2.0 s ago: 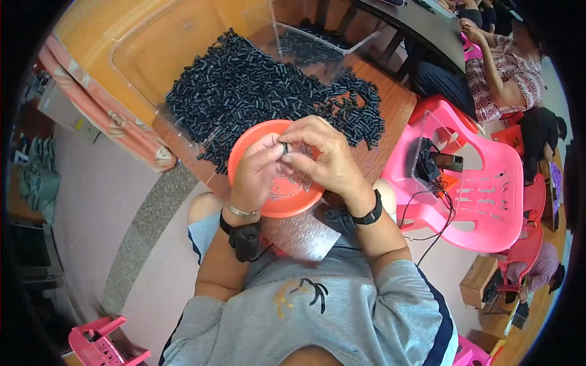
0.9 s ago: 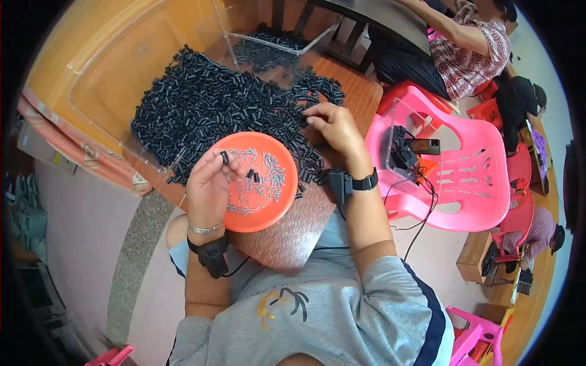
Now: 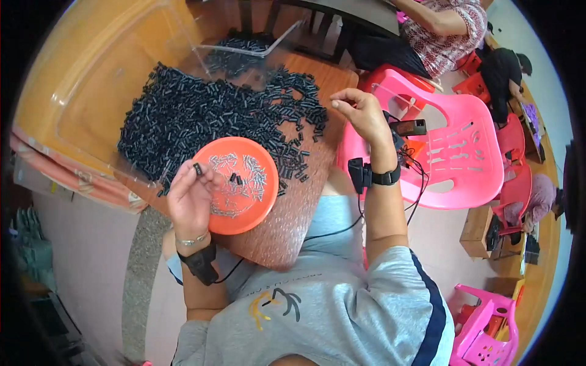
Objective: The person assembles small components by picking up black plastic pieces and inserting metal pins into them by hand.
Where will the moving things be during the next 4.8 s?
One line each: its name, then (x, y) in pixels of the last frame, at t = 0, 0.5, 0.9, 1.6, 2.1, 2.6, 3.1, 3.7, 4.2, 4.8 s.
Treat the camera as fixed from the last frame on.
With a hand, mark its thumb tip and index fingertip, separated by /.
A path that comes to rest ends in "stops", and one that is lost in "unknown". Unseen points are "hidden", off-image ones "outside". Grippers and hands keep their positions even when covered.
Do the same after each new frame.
small black plastic piece: (198, 169) (171, 198) (156, 214) (146, 226) (147, 230) (112, 274) (113, 289) (118, 291) (121, 291) (128, 286)
left hand: (191, 169)/(202, 170) (165, 199)/(175, 199) (150, 214)/(158, 215) (141, 226)/(148, 227) (140, 230)/(149, 231) (106, 274)/(114, 273) (107, 289)/(115, 289) (112, 291)/(119, 292) (116, 291)/(123, 291) (124, 287)/(129, 285)
right hand: (335, 105)/(335, 101) (325, 132)/(325, 129) (320, 119)/(320, 115) (266, 106)/(261, 100) (303, 106)/(299, 101) (302, 105)/(299, 100) (273, 112)/(268, 108) (276, 98)/(273, 91) (272, 116)/(274, 109) (269, 111)/(269, 108)

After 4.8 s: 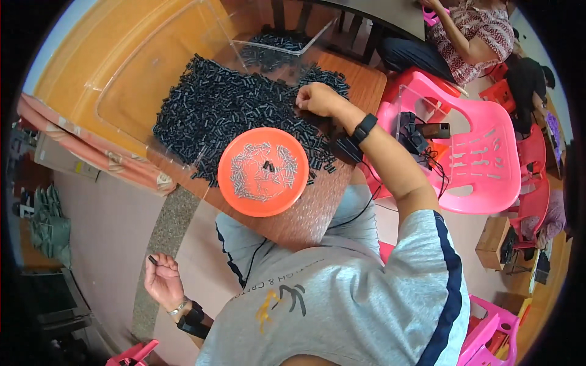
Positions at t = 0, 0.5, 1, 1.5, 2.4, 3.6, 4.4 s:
small black plastic piece: (153, 261) (203, 205) (250, 169) (256, 172) (263, 174) (260, 179) (266, 181)
small black plastic piece: hidden (279, 117) (255, 148) (253, 160) (261, 165) (268, 154) (262, 170)
left hand: (148, 261)/(154, 260) (194, 206)/(203, 199) (241, 168)/(256, 168) (247, 172)/(263, 170) (254, 174)/(267, 176) (251, 178)/(265, 179) (258, 178)/(273, 180)
right hand: (302, 105)/(302, 103) (282, 115)/(274, 111) (259, 145)/(253, 142) (256, 156)/(250, 155) (267, 161)/(265, 160) (272, 150)/(265, 148) (268, 167)/(258, 163)

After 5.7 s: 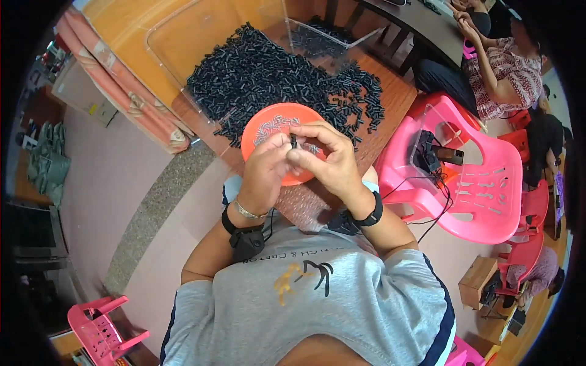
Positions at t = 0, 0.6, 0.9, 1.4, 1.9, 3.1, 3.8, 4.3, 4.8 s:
small black plastic piece: (293, 138) (294, 144) (293, 141) (298, 149) (297, 148) hidden hidden hidden hidden
small black plastic piece: hidden hidden hidden hidden hidden hidden hidden (296, 106) (290, 147)
left hand: (285, 143)/(299, 146) (287, 144)/(299, 146) (286, 144)/(298, 146) (288, 149)/(299, 152) (290, 149)/(298, 151) (267, 150)/(276, 153) (239, 152)/(248, 154) (248, 153)/(257, 155) (280, 144)/(291, 149)
right hand: (294, 152)/(293, 131) (301, 137)/(296, 136) (290, 160)/(293, 133) (294, 162)/(299, 143) (294, 167)/(296, 140) (324, 28)/(331, 12) (306, 101)/(306, 96) (302, 107)/(300, 102) (297, 148)/(291, 138)

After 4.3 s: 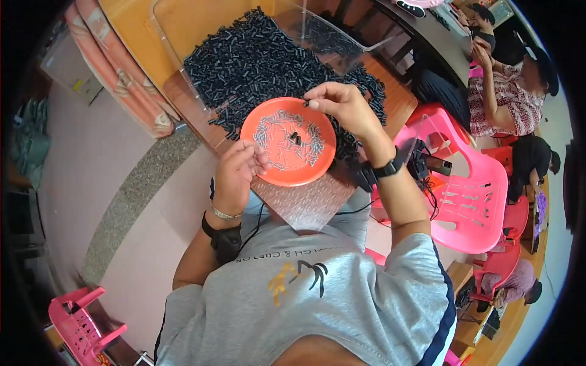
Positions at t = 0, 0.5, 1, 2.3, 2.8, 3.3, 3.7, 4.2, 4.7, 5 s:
small black plastic piece: (306, 103) (300, 147) (300, 149) (296, 156) (292, 155) (296, 155) (294, 162) (289, 164) (250, 148) (244, 149)
left hand: (250, 148)/(259, 150) (290, 143)/(300, 149) (292, 147)/(304, 148) (285, 150)/(298, 151) (288, 153)/(299, 153) (288, 152)/(299, 150) (287, 157)/(298, 153) (283, 159)/(293, 156) (241, 148)/(250, 151) (236, 150)/(245, 151)
right hand: (312, 105)/(310, 99) (307, 149)/(302, 138) (305, 159)/(305, 143) (303, 164)/(299, 150) (303, 162)/(300, 148) (297, 168)/(298, 150) (297, 170)/(296, 153) (292, 175)/(290, 156) (318, 132)/(316, 126) (323, 92)/(322, 87)

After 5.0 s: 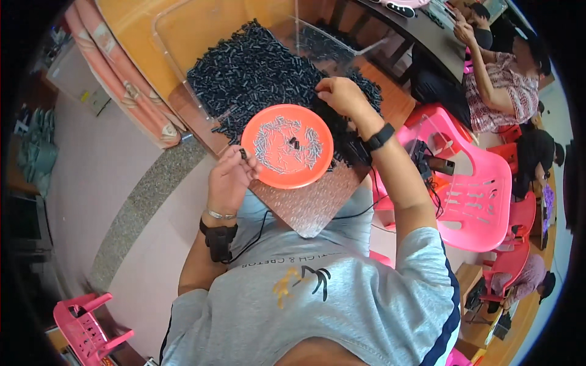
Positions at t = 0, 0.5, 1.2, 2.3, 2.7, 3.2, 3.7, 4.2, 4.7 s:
small black plastic piece: (244, 154) (243, 152) (247, 154) (256, 158) (265, 167) (262, 166) (258, 166) (253, 162) (253, 169)
left hand: (235, 155)/(244, 156) (235, 152)/(245, 153) (240, 154)/(249, 156) (250, 156)/(260, 158) (259, 164)/(268, 166) (267, 168)/(277, 170) (254, 163)/(261, 166) (247, 159)/(254, 163) (247, 165)/(254, 169)
right hand: (318, 97)/(317, 93) (307, 87)/(313, 84) (298, 128)/(295, 123) (278, 130)/(276, 126) (263, 160)/(263, 162) (281, 174)/(277, 166) (330, 118)/(329, 113) (333, 103)/(331, 99) (333, 104)/(332, 101)

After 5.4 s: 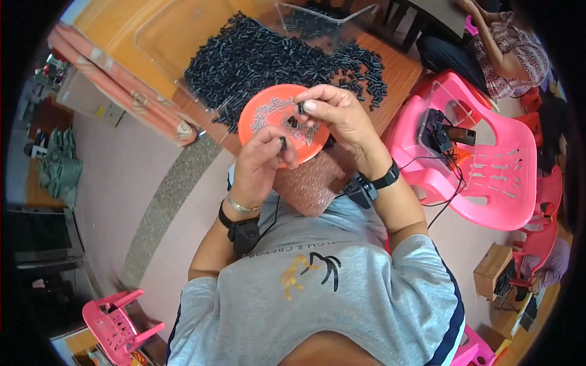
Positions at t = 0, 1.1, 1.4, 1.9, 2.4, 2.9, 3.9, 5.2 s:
small black plastic piece: (301, 108) (292, 135) (290, 137) (283, 130) (281, 137) (286, 132) hidden hidden
left hand: (274, 139)/(285, 141) (285, 141)/(298, 147) (285, 141)/(296, 147) (276, 133)/(289, 134) (275, 138)/(287, 134) (276, 132)/(286, 129) (239, 122)/(250, 124) (257, 130)/(270, 132)
right hand: (306, 103)/(296, 98) (299, 130)/(287, 128) (295, 133)/(286, 132) (286, 147)/(280, 125) (283, 150)/(280, 130) (285, 142)/(283, 126) (329, 78)/(330, 76) (286, 120)/(281, 122)

